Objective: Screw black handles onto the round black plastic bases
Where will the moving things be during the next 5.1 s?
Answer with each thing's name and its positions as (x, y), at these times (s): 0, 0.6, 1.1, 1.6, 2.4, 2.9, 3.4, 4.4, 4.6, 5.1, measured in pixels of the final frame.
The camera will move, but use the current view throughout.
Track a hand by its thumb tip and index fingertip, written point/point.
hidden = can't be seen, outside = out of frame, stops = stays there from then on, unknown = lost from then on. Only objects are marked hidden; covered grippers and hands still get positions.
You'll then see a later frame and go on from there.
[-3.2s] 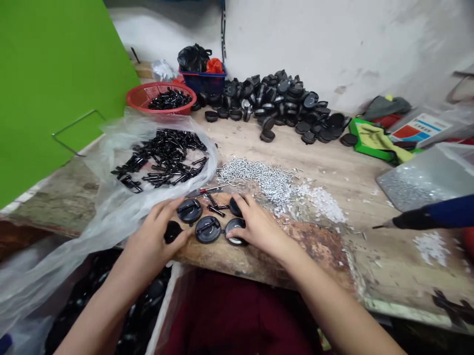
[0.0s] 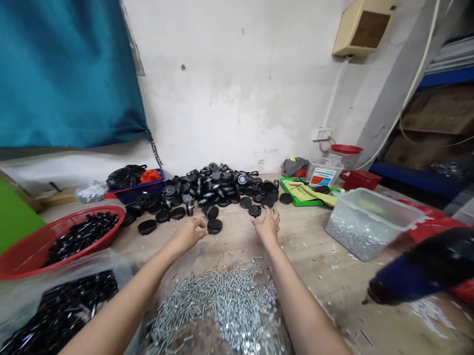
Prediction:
bunch of round black bases: hidden (226, 196) (221, 208) (213, 234) (208, 248) stops
round black plastic base: hidden hidden hidden hidden (169, 347) outside outside stops
left hand: (207, 231)/(206, 227) (206, 184)/(198, 180) (220, 195)/(213, 189) (212, 220)/(208, 211) outside/(182, 342) outside unknown
right hand: (254, 219)/(264, 207) (264, 193)/(268, 192) (227, 199)/(232, 191) (218, 222)/(223, 209) outside/(230, 343) outside outside outside outside outside

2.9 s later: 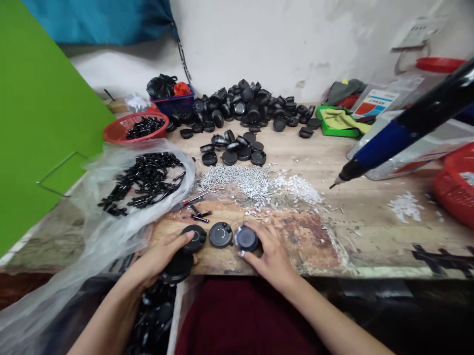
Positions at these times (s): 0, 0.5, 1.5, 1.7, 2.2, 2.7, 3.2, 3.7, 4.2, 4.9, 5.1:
round black plastic base: (221, 235) (221, 235) hidden hidden (248, 239) (241, 239) stops
round black plastic base: (247, 238) (246, 234) (273, 242) (273, 244) (267, 241) (263, 235) stops
round black plastic base: (193, 238) (193, 231) (193, 231) (193, 231) (193, 231) (193, 231) (197, 226) (191, 231) stops
round black plastic base: (178, 265) (194, 256) (227, 238) (231, 241) (214, 229) stops
small black handle: hidden hidden hidden hidden hidden hidden hidden (197, 208) (196, 205) (255, 207) (260, 208)
right hand: (243, 252)/(242, 227) (245, 248)/(243, 226) (272, 237)/(266, 226) (273, 237)/(266, 226) (272, 234)/(265, 225) (272, 224)/(268, 215) (288, 202)/(291, 188) (277, 209)/(265, 198) (276, 200)/(273, 203) (261, 211)/(263, 209) (265, 212)/(265, 211)

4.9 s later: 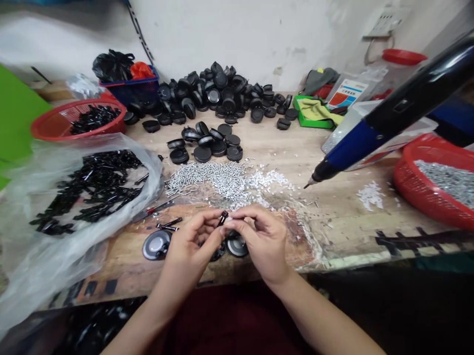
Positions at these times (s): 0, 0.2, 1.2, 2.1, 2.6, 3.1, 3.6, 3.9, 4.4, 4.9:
round black plastic base: (238, 245) (238, 245) (242, 244) (244, 243) (254, 249) (248, 259) (244, 258) (243, 258) (238, 242) (241, 246)
small black handle: (222, 219) (227, 219) (247, 240) (253, 239) (251, 240) (240, 246) (239, 244) (238, 244) (229, 233) (234, 234)
left hand: (226, 229)/(224, 215) (229, 232)/(228, 216) (242, 245)/(244, 240) (246, 250)/(248, 252) (246, 244)/(249, 239) (236, 249)/(240, 246) (235, 247)/(239, 244) (234, 249)/(239, 245) (227, 240)/(228, 232) (231, 241)/(235, 237)
right hand: (230, 221)/(232, 220) (234, 223)/(232, 224) (247, 244)/(242, 236) (249, 245)/(246, 236) (251, 266)/(258, 225) (243, 285)/(238, 237) (238, 282)/(238, 237) (238, 282)/(237, 238) (225, 263)/(235, 220) (232, 266)/(234, 230)

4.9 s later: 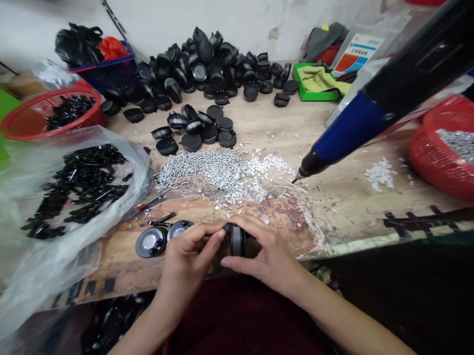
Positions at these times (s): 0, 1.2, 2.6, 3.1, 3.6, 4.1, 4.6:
round black plastic base: (234, 242) (231, 207) (227, 208) (225, 216) (221, 228) (223, 227) (222, 222)
small black handle: (225, 230) (233, 208) (234, 212) (234, 226) (231, 235) (234, 231) (231, 229)
left hand: (223, 236)/(227, 232) (203, 184)/(207, 187) (207, 185)/(206, 189) (221, 212)/(223, 212) (216, 220)/(219, 219) (217, 226)/(221, 218) (215, 232)/(219, 215)
right hand: (223, 265)/(224, 226) (238, 209)/(236, 193) (236, 210)/(235, 194) (238, 216)/(231, 198) (237, 219)/(221, 202) (235, 219)/(223, 201) (232, 219)/(224, 202)

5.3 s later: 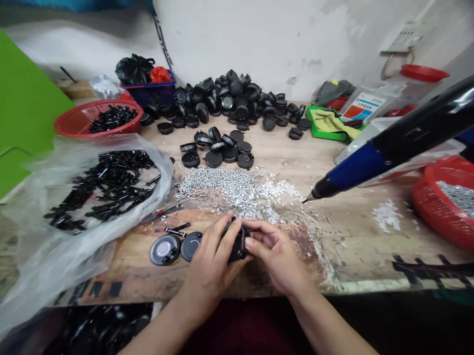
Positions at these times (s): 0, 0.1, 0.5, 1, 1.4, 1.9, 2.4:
round black plastic base: (236, 244) (229, 242) (169, 221) (168, 227) (194, 233) (216, 249) (244, 259)
small black handle: (243, 242) (236, 233) (161, 207) (160, 210) (190, 213) (214, 226) (243, 235)
left hand: (241, 254)/(242, 221) (234, 250)/(233, 219) (174, 221)/(174, 213) (169, 227)/(176, 217) (198, 236)/(201, 221) (238, 257)/(227, 236) (263, 269)/(255, 251)
right hand: (243, 241)/(241, 223) (236, 242)/(234, 224) (203, 195)/(198, 197) (207, 192)/(191, 188) (204, 225)/(212, 222) (230, 248)/(242, 240) (260, 253)/(262, 251)

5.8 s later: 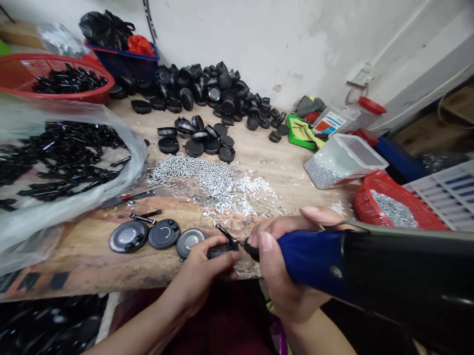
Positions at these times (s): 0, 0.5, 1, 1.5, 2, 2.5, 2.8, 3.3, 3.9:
blue and black electric screwdriver: hidden hidden (348, 268) (371, 216) (334, 162) stops
round black plastic base: (223, 251) (223, 253) (216, 266) (221, 260) (183, 266) (47, 241) (79, 234) hidden hidden
round black plastic base: (128, 237) (128, 237) (128, 237) (128, 237) (128, 237) (60, 241) (69, 238) (83, 232) (83, 232)
small black handle: (226, 234) (228, 236) (228, 251) (228, 244) (185, 248) hidden hidden hidden hidden
small black handle: (143, 218) (143, 218) (143, 218) (143, 218) (143, 218) (143, 218) (148, 212) (155, 202) (166, 190)
left hand: (242, 257)/(237, 251) (243, 258)/(239, 253) (238, 278)/(230, 266) (242, 275)/(233, 261) (198, 278)/(197, 240) (77, 249)/(60, 223) (92, 243)/(73, 214) (158, 207)/(155, 213) (176, 195)/(171, 191)

